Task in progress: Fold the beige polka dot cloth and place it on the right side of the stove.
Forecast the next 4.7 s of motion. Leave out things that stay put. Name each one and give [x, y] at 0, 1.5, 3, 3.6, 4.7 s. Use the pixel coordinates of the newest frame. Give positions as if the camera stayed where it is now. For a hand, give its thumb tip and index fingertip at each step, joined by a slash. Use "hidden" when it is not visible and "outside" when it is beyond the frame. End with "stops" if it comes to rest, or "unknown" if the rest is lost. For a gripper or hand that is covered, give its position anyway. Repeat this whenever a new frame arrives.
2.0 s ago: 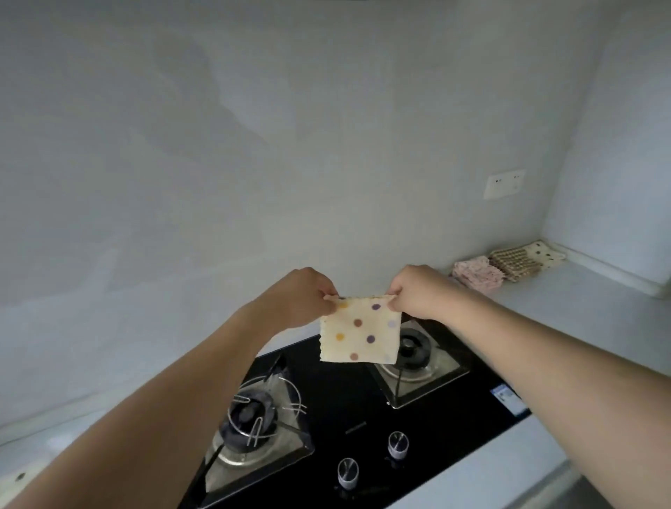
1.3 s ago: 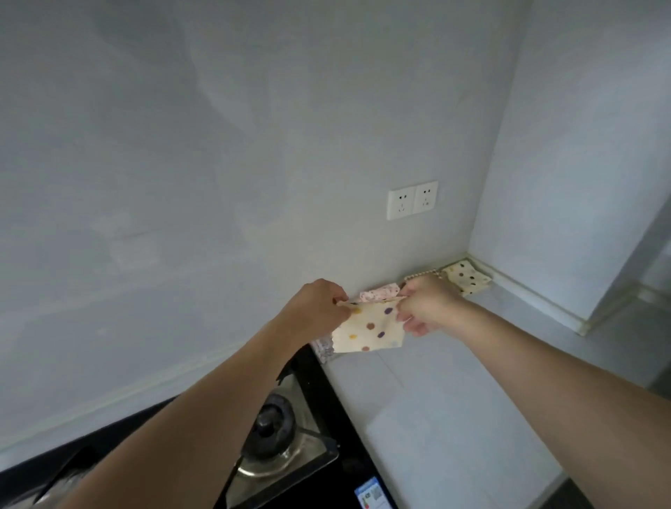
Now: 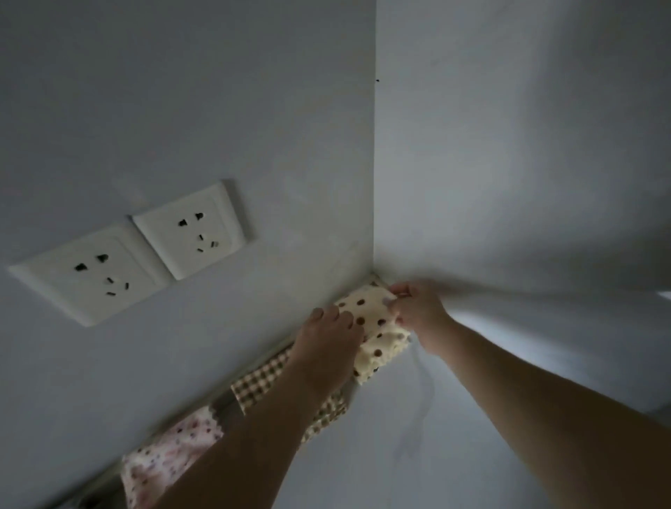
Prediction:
beige polka dot cloth: [372, 327] [335, 422] hidden hidden hidden
left hand: [340, 363]/[345, 355] [133, 501]/[143, 441] unknown
right hand: [385, 307]/[383, 295] [241, 489]/[236, 411] unknown

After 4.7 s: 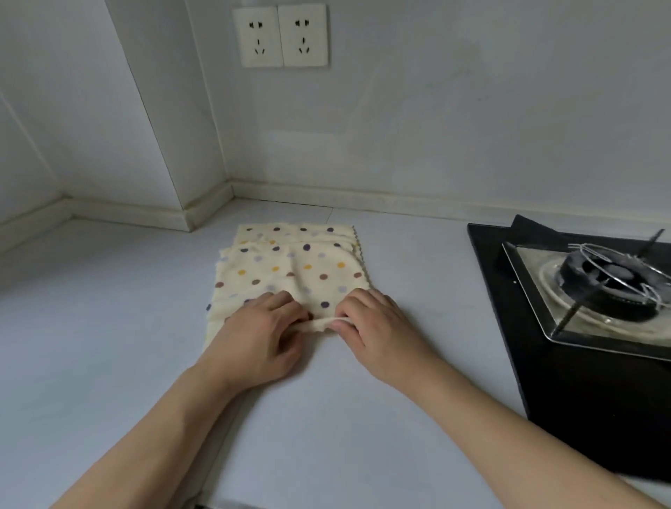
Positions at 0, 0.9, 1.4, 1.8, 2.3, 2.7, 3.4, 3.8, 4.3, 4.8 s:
beige polka dot cloth: [290, 285] [314, 265] [330, 280] [325, 268] [338, 295] [343, 336] [342, 349] [308, 327] [355, 352] [355, 313]
left hand: [298, 337]/[301, 327] [275, 249]/[267, 274] [332, 258]/[304, 288] [276, 241]/[297, 250] [209, 212]/[217, 219] unknown
right hand: [333, 318]/[339, 321] [349, 293]/[349, 271] [324, 318]/[359, 283] [381, 269]/[367, 270] [431, 218]/[409, 253] [532, 107]/[518, 76] unknown

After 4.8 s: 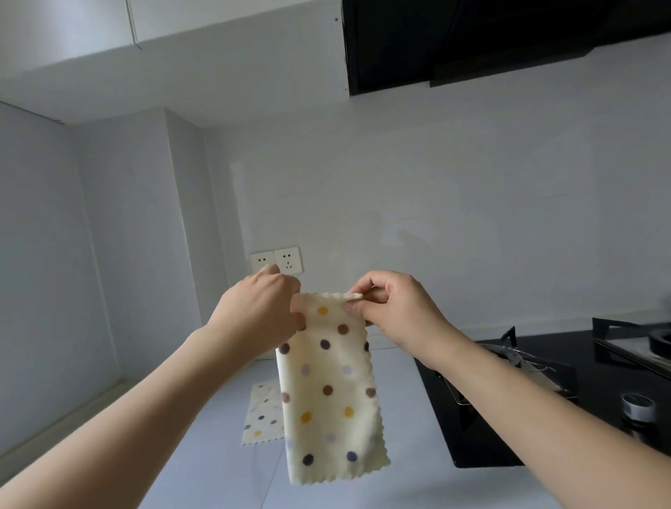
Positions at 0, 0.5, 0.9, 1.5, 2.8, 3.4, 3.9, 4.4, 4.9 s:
beige polka dot cloth: [329, 388] [335, 346] [394, 471] [370, 462] [378, 458] [367, 452] [374, 458] [373, 456] [375, 469]
left hand: [300, 313]/[288, 304] [311, 324]/[317, 315] [350, 459]/[375, 464] [326, 434]/[323, 436] [334, 410]/[331, 418] [338, 408]/[335, 414] [334, 405]/[331, 414] [335, 401]/[331, 397] [340, 445]/[341, 432]
right hand: [348, 300]/[350, 303] [368, 319]/[367, 319] [442, 447]/[439, 460] [397, 451]/[401, 456] [423, 442]/[419, 427] [371, 450]/[376, 442] [384, 482]/[387, 437] [382, 481]/[381, 442] outside/[386, 458]

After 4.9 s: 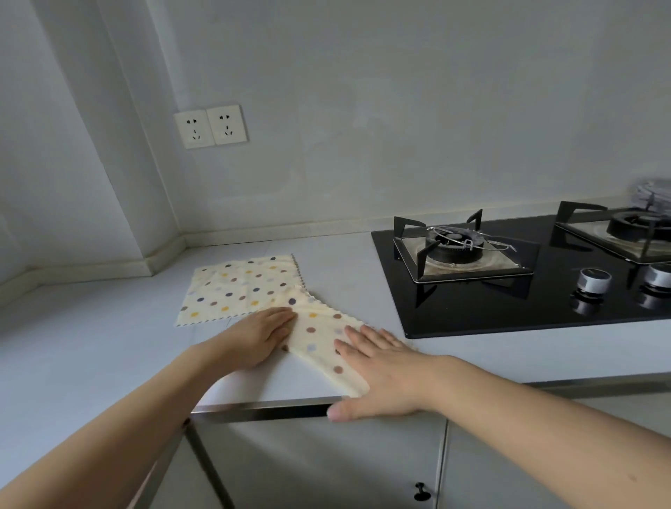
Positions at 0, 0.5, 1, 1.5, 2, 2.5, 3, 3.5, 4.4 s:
beige polka dot cloth: [323, 344] [333, 363] [324, 328] [328, 323] [326, 323] [329, 326] [366, 279] [423, 136] outside
left hand: [287, 323]/[290, 312] [317, 425]/[302, 374] [303, 307]/[293, 321] [313, 298]/[303, 311] [323, 331]/[324, 322] [310, 308]/[314, 297] [346, 270]/[335, 263] [398, 156]/[401, 154] outside
right hand: [333, 411]/[335, 334] [378, 391]/[349, 381] [343, 309]/[349, 313] [358, 307]/[362, 303] [336, 330]/[338, 316] [335, 312]/[339, 297] [370, 271]/[378, 271] [431, 158]/[431, 154] outside

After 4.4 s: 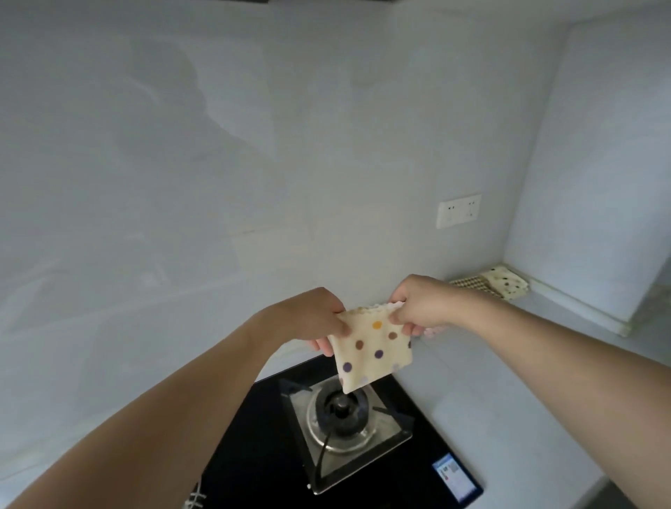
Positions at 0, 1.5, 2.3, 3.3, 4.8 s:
beige polka dot cloth: [371, 344] [521, 242] [518, 256] [532, 253] hidden
left hand: [344, 327]/[345, 333] [505, 255]/[504, 253] [498, 267]/[494, 260] [387, 260]/[376, 245] outside
right hand: [393, 317]/[387, 305] [525, 251]/[514, 250] [520, 265]/[512, 264] [429, 262]/[422, 241] outside

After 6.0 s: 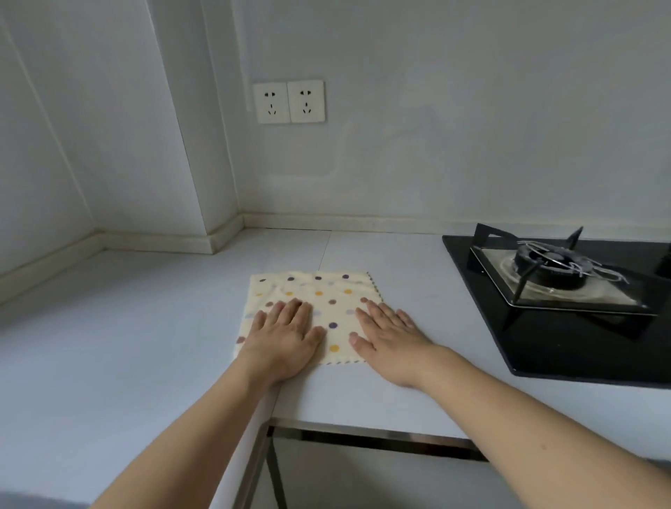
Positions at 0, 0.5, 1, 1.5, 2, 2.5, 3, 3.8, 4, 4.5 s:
beige polka dot cloth: [315, 315] [316, 316] [325, 300] [350, 342] [348, 323] [352, 339] [354, 341] [354, 341] [354, 341] [371, 343]
left hand: [320, 324]/[308, 299] [263, 354]/[273, 349] [264, 248]/[259, 258] [297, 247]/[306, 253] [292, 279]/[301, 278] [285, 354]/[290, 358] [288, 308]/[315, 305] [328, 338]/[324, 314] [326, 327]/[325, 313] [402, 306]/[398, 312]
right hand: [354, 333]/[357, 304] [398, 350]/[371, 337] [431, 249]/[416, 261] [436, 242]/[416, 252] [418, 278]/[409, 278] [419, 341]/[402, 323] [373, 299]/[370, 296] [397, 317]/[408, 296] [409, 323]/[429, 309] [407, 334]/[427, 323]

